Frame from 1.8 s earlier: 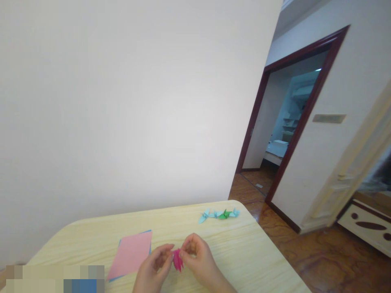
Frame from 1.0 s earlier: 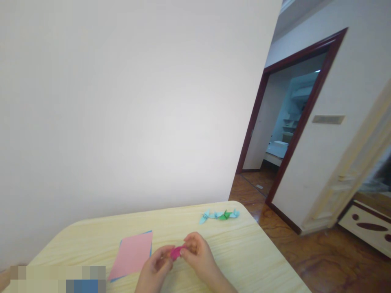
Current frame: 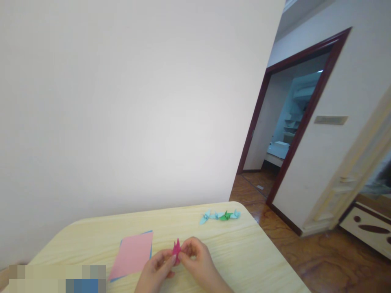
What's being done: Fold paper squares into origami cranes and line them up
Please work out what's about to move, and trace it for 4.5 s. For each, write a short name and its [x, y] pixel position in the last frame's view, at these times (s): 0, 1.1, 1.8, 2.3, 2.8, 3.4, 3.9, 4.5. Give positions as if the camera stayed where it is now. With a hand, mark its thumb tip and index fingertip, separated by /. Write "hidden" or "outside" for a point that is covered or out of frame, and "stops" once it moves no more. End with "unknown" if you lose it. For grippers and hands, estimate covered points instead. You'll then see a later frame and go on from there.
left hand: [178, 255]/[180, 254] [179, 259]/[179, 254] [177, 257]/[173, 253] [179, 255]/[181, 253] [183, 261]/[185, 257] [180, 257]/[182, 261] [176, 253]/[182, 253] [179, 255]/[180, 255]
right hand: [179, 254]/[181, 253] [178, 254]/[177, 254] [181, 255]/[181, 259] [181, 254]/[180, 258] [187, 256]/[182, 244] [184, 259]/[179, 263] [185, 260]/[174, 262] [181, 257]/[181, 257]

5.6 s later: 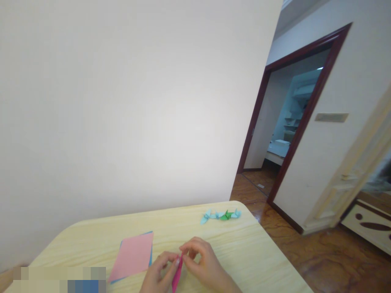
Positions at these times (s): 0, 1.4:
right hand: [185, 256]/[180, 252] [182, 258]/[180, 263]

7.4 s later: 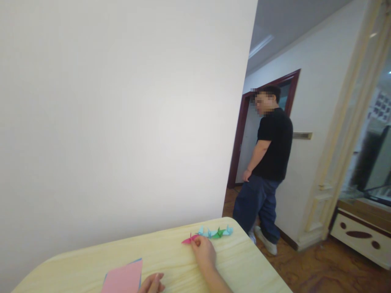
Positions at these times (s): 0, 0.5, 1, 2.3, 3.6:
light pink paper square: [123, 279] [123, 279] [129, 279] [178, 253] [168, 289]
right hand: [195, 241]/[194, 244] [189, 251]/[188, 250] outside [193, 248]/[190, 245] [180, 274]/[178, 269]

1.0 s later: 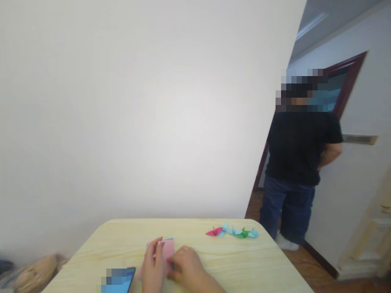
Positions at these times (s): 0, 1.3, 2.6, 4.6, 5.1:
light pink paper square: [165, 251] [206, 241] [196, 270] [202, 266] [202, 255]
left hand: [161, 242]/[162, 240] [167, 264]/[168, 251] [196, 279]/[198, 262] unknown
right hand: [167, 278]/[167, 270] [219, 239]/[216, 237] [204, 260]/[203, 255] [202, 255]/[200, 255] [209, 243]/[208, 249]

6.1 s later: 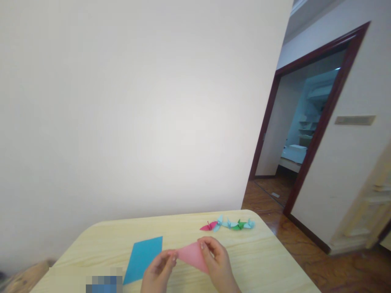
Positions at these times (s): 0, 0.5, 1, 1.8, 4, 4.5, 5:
light pink paper square: [192, 256] [192, 256] [193, 255] [188, 263] [183, 265] stops
left hand: [177, 255]/[176, 254] [174, 253]/[173, 251] [172, 255]/[173, 252] [186, 264]/[185, 263] unknown
right hand: [202, 243]/[197, 245] [203, 243]/[198, 244] [202, 244]/[198, 245] [194, 256]/[191, 248] [195, 247]/[196, 253] [198, 245]/[194, 253] [201, 242]/[196, 250]

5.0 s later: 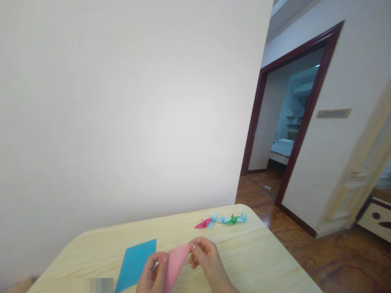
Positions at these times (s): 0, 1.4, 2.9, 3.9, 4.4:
light pink paper square: [175, 264] [178, 264] [179, 283] [162, 281] [174, 268]
left hand: [170, 256]/[169, 259] [174, 257]/[173, 258] [179, 262]/[177, 257] [161, 253]/[159, 265] [163, 252]/[160, 259]
right hand: [194, 240]/[190, 249] [183, 255]/[187, 259] [182, 265]/[183, 273] [185, 283]/[182, 290] [192, 249]/[194, 256]

